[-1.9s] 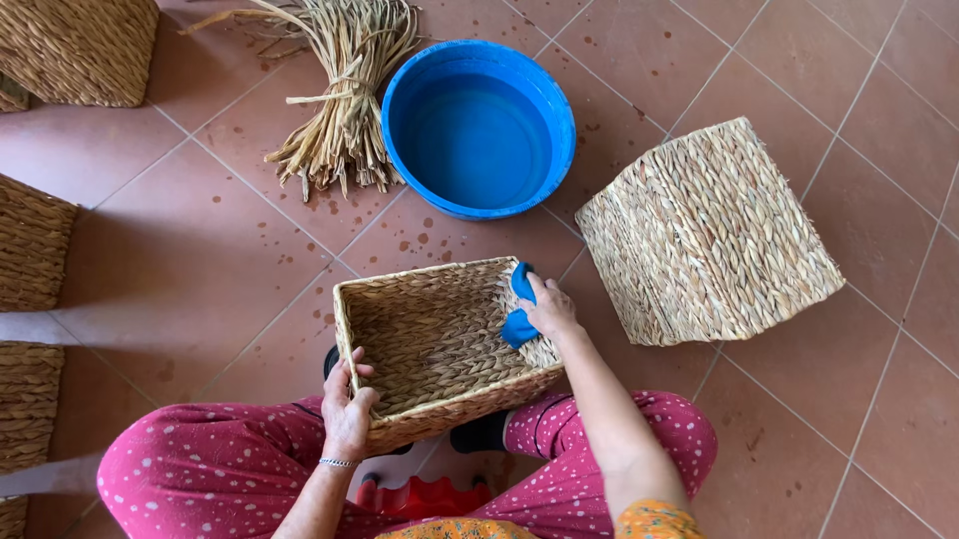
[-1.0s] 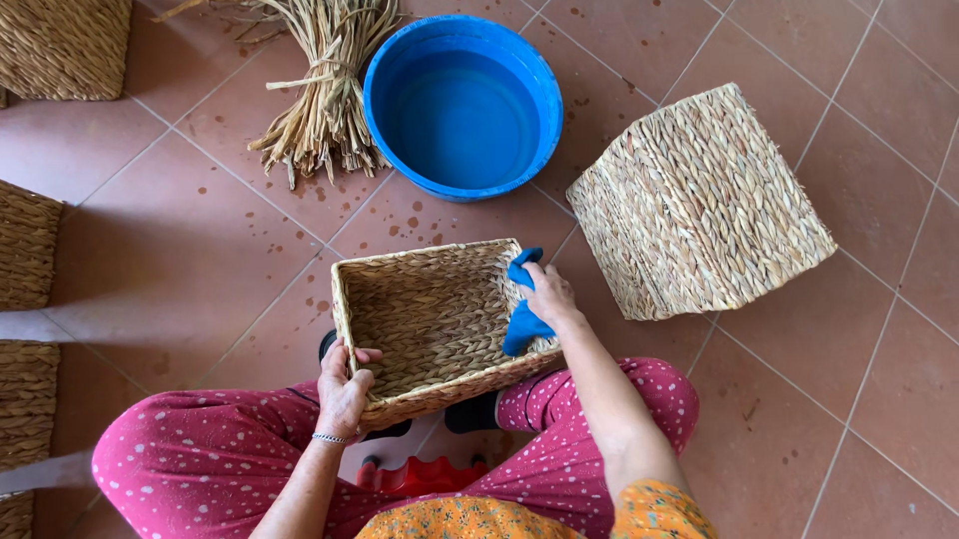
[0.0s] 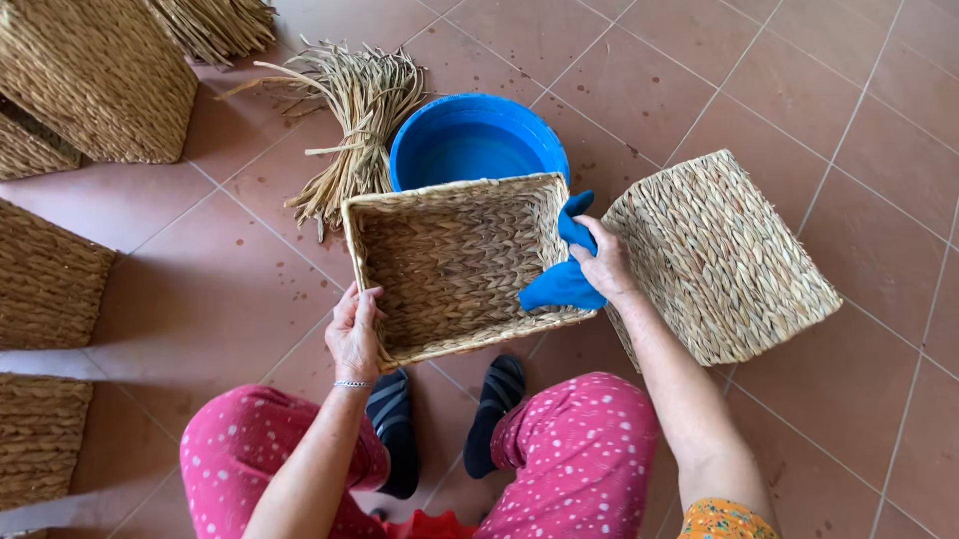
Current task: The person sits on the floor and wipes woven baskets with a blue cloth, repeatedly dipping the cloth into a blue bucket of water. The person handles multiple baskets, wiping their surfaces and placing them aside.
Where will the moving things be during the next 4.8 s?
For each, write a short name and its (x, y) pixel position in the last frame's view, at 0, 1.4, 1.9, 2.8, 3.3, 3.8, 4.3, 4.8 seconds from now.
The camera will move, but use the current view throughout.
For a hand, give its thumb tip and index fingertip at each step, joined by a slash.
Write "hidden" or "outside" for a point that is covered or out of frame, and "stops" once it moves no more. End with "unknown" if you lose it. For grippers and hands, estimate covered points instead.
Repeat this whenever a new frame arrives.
shallow rectangular woven basket: (468, 266) (490, 237) (496, 250) (500, 251) (483, 258) (486, 263) (485, 270) (512, 286)
blue cloth: (568, 266) (486, 299) (535, 291) (416, 165) (543, 170) (493, 186) (523, 234) (569, 321)
left hand: (369, 298)/(380, 305) (405, 275)/(411, 274) (410, 282)/(420, 296) (408, 283)/(420, 293) (402, 285)/(415, 301) (403, 289)/(414, 302) (424, 320)/(421, 316) (453, 324)/(414, 281)
right hand: (572, 249)/(577, 220) (483, 330)/(463, 314) (497, 329)/(492, 304) (445, 206)/(403, 179) (545, 194)/(529, 158) (500, 199)/(482, 178) (535, 259)/(523, 238) (567, 313)/(574, 293)

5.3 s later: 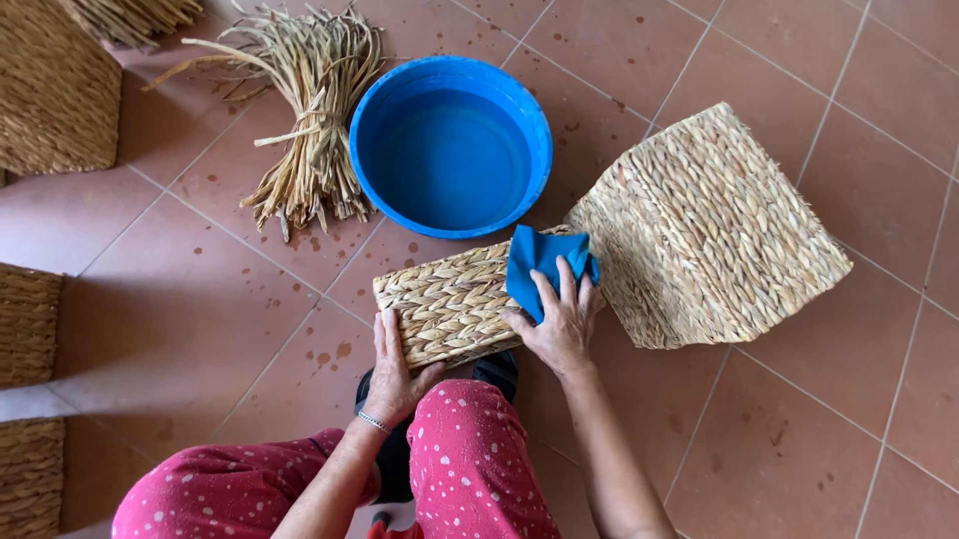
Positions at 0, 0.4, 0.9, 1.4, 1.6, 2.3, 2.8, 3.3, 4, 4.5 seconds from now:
shallow rectangular woven basket: (472, 304) (493, 293) (476, 307) (485, 309) (482, 314) (481, 321) (486, 350) (494, 350) (522, 344) (482, 374)
blue cloth: (542, 265) (425, 297) (561, 249) (464, 281) (567, 253) (566, 261) (553, 309) (468, 358) (467, 353) (561, 302)
left hand: (442, 366)/(384, 308) (432, 358)/(404, 317) (434, 368)/(380, 322) (434, 363)/(381, 319) (434, 369)/(381, 322) (430, 374)/(379, 329) (444, 405)/(380, 355) (396, 354)/(437, 341) (493, 345)/(465, 299) (491, 355)/(438, 298)
right hand: (511, 306)/(534, 272) (411, 351)/(424, 316) (539, 265)/(555, 255) (452, 326)/(458, 296) (540, 267)/(563, 253) (537, 293)/(558, 264) (542, 304)/(555, 259) (447, 405)/(461, 375) (451, 363)/(463, 330) (534, 313)/(550, 301)

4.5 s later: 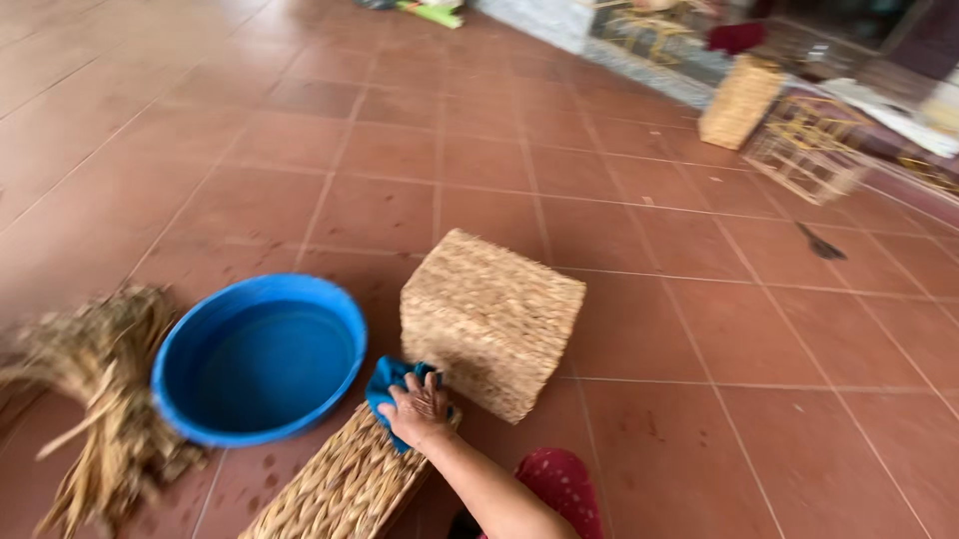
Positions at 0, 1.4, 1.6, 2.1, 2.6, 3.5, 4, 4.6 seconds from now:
shallow rectangular woven basket: (345, 482) (332, 451) (330, 453) (332, 449) (343, 439) (353, 435) (342, 444) (344, 441)
blue cloth: (397, 389) (387, 360) (386, 372) (356, 398) (275, 495) (282, 501) (377, 403) (412, 376)
left hand: (343, 459)/(276, 439) (339, 524)/(229, 518) (338, 524)/(227, 520) (337, 524)/(230, 519) (338, 528)/(231, 524) (310, 526)/(263, 521) (344, 529)/(236, 514) (345, 528)/(236, 519)
right hand: (378, 410)/(390, 393) (381, 393)/(383, 372) (374, 405)/(384, 388) (367, 432)/(367, 412) (280, 538)/(270, 520) outside/(295, 512) (371, 454)/(370, 426) (410, 408)/(409, 386)

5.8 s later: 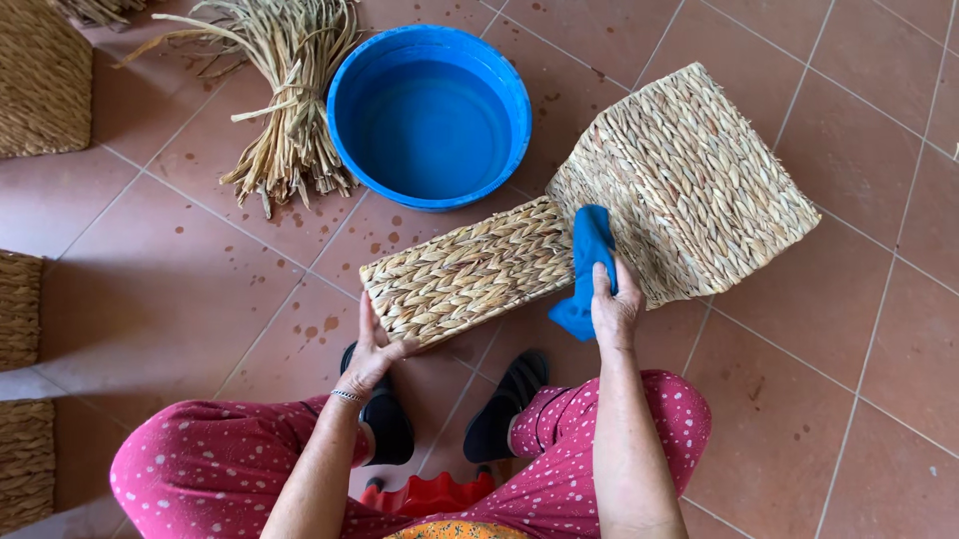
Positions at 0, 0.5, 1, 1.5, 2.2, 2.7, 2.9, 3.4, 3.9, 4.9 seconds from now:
shallow rectangular woven basket: (472, 275) (482, 301) (482, 320) (483, 324) (496, 320) (492, 330) (509, 334) (499, 337) (500, 338) (492, 328)
blue cloth: (589, 273) (444, 330) (539, 279) (583, 317) (629, 319) (562, 303) (481, 331) (580, 294) (508, 297) (568, 282)
left hand: (416, 346)/(362, 291) (434, 369)/(365, 321) (451, 394)/(383, 345) (445, 407)/(400, 363) (428, 385)/(406, 334) (416, 340)/(418, 336) (423, 342)/(417, 338) (436, 348)/(411, 339) (422, 350)/(410, 339) (410, 343)/(413, 336)
right hand: (593, 264)/(602, 248) (458, 364)/(443, 342) (524, 322)/(522, 294) (580, 313)/(587, 296) (635, 297)/(643, 283) (535, 332)/(550, 308) (459, 359)/(467, 334) (557, 309)/(571, 289) (494, 328)/(501, 301) (542, 309)/(558, 283)

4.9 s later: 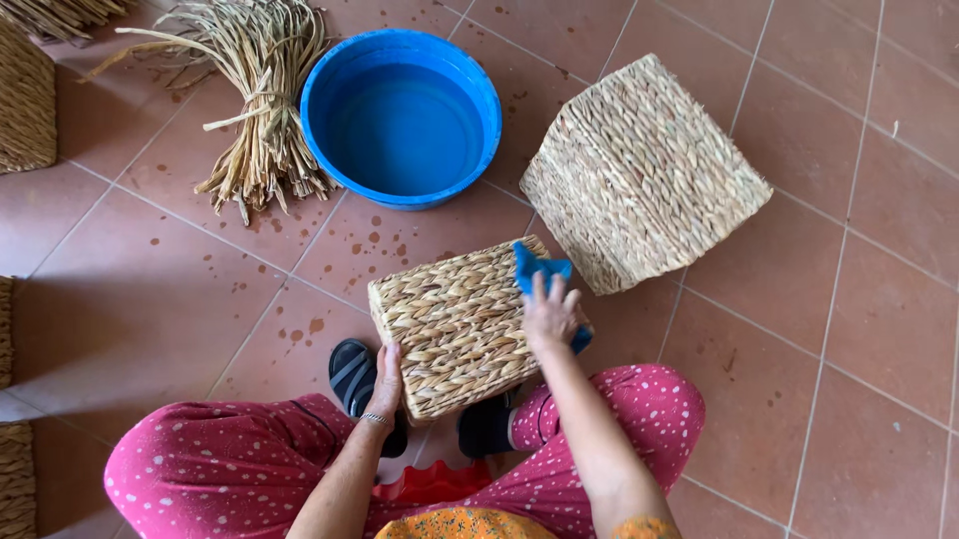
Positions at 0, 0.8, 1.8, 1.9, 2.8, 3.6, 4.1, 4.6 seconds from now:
blue cloth: (541, 275) (513, 306) (411, 357) (431, 350) (516, 299) (532, 284) (498, 315) (426, 369)
right hand: (518, 304)/(532, 278) (494, 328)/(509, 310) (411, 387)/(413, 364) (436, 367)/(435, 353) (488, 329)/(507, 287) (509, 312)/(509, 285) (481, 355)/(484, 329) (425, 405)/(427, 383)

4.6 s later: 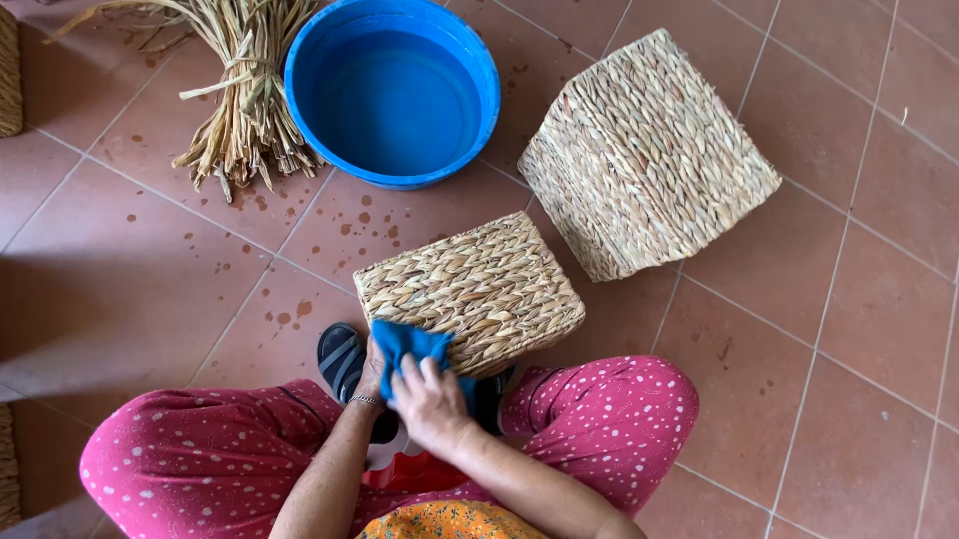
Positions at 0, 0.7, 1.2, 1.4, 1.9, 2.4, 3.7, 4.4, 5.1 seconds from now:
blue cloth: (411, 352) (425, 357) (546, 289) (427, 341) (535, 286) (448, 271) (397, 270) (400, 277) (434, 342)
right hand: (409, 388)/(412, 366) (421, 390)/(425, 367) (522, 324)/(526, 298) (429, 378)/(424, 355) (524, 291)/(531, 276) (442, 321)/(442, 276) (407, 307)/(397, 283) (405, 314)/(400, 290) (446, 381)/(434, 357)

